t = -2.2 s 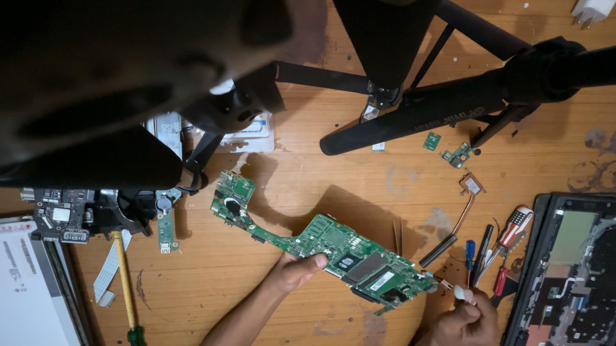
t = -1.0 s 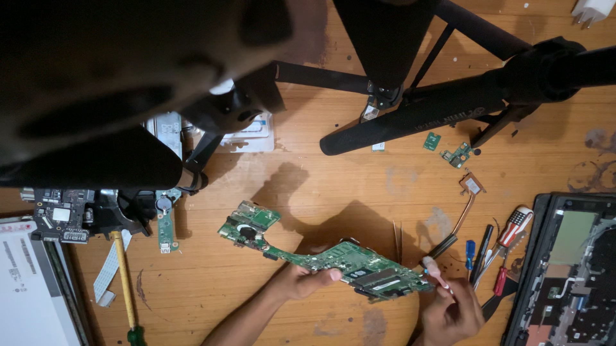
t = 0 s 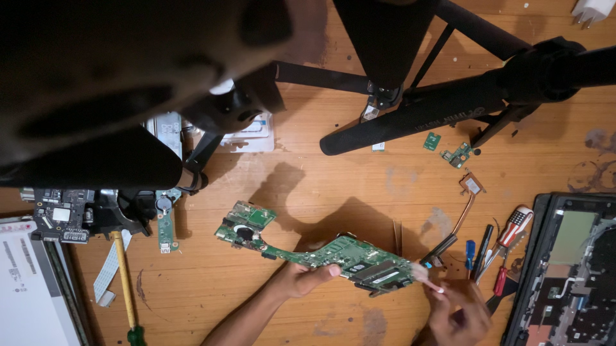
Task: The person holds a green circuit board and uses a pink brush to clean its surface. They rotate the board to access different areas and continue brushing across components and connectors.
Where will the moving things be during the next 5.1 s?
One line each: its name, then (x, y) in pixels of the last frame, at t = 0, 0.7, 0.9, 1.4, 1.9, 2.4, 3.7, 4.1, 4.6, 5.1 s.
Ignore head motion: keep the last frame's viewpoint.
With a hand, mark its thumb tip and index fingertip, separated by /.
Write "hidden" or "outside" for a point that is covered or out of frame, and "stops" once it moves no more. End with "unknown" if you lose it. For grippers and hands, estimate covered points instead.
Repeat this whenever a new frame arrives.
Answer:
pink toothbrush: (430, 283) (428, 277) (425, 278) (424, 278) (421, 280) (421, 278) (435, 274) (434, 273) (428, 269) (427, 269)
right hand: (440, 288)/(443, 283) (441, 282)/(444, 280) (439, 280)/(442, 279) (436, 284)/(439, 279) (435, 284)/(436, 282) (436, 286)/(438, 282) (447, 279)/(449, 274) (445, 276)/(448, 272) stops

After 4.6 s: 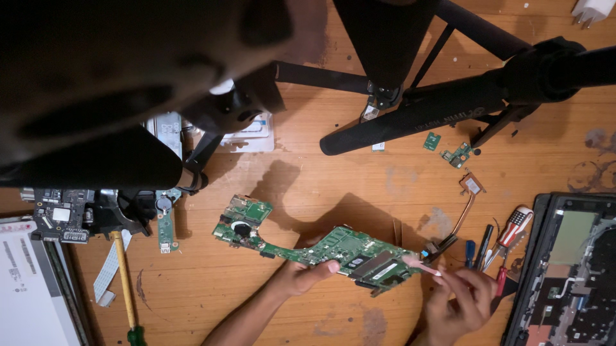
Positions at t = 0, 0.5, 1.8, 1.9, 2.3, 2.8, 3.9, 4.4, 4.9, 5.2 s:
pink toothbrush: (427, 269) (427, 269) (380, 258) (367, 265) (355, 267) (363, 273) (360, 263) (369, 262) (387, 270) (345, 267)
left hand: (336, 266)/(348, 243) (335, 265)/(347, 245) (342, 267)/(351, 238) (343, 268)/(354, 243) (347, 271)/(356, 255) (340, 265)/(348, 232) (322, 236)/(334, 234) (313, 234)/(323, 227) (305, 237)/(317, 230) (316, 236)/(324, 229)
right hand: (444, 277)/(445, 270) (444, 273)/(445, 270) (390, 275)/(387, 269) (389, 275)/(387, 268) (377, 280)/(376, 271) (385, 286)/(382, 275) (375, 279)/(376, 269) (377, 284)/(378, 277) (393, 282)/(397, 273) (369, 275)/(368, 268)

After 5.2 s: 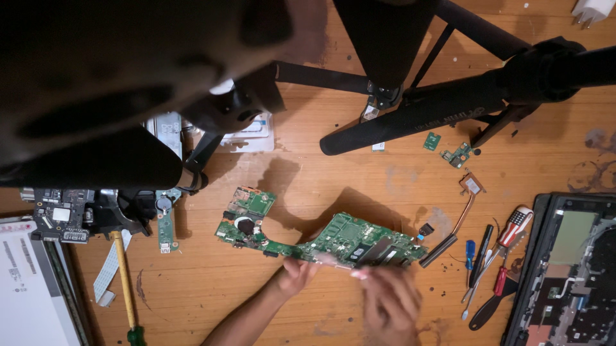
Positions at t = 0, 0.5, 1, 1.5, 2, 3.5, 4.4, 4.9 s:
pink toothbrush: (346, 268) (347, 270) (356, 261) (332, 274) (414, 271) (403, 271) (367, 277) (378, 281)
left hand: (316, 236)/(325, 230) (313, 238)/(317, 226) (314, 234)/(319, 227) (319, 232)/(331, 233) (312, 232)/(319, 228) (321, 227)/(331, 227) (315, 230)/(324, 229) (301, 227)/(326, 233)
right hand: (369, 276)/(369, 268) (375, 280)/(376, 272) (377, 277)/(378, 266) (360, 282)/(362, 275) (424, 283)/(427, 274) (410, 279)/(416, 269) (387, 286)/(386, 275) (393, 288)/(394, 280)

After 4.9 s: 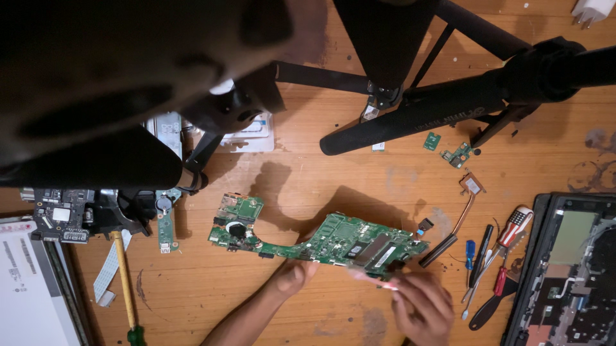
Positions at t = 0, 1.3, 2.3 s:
green laptop motherboard: (326, 241) (278, 272) (296, 243)
pink toothbrush: (378, 282) (512, 284) (513, 269)
left hand: (301, 228)/(326, 234) (274, 308)/(281, 274) (298, 295)/(319, 297)
right hand: (393, 288)/(394, 280) (512, 302)/(515, 302) (483, 297)/(486, 292)

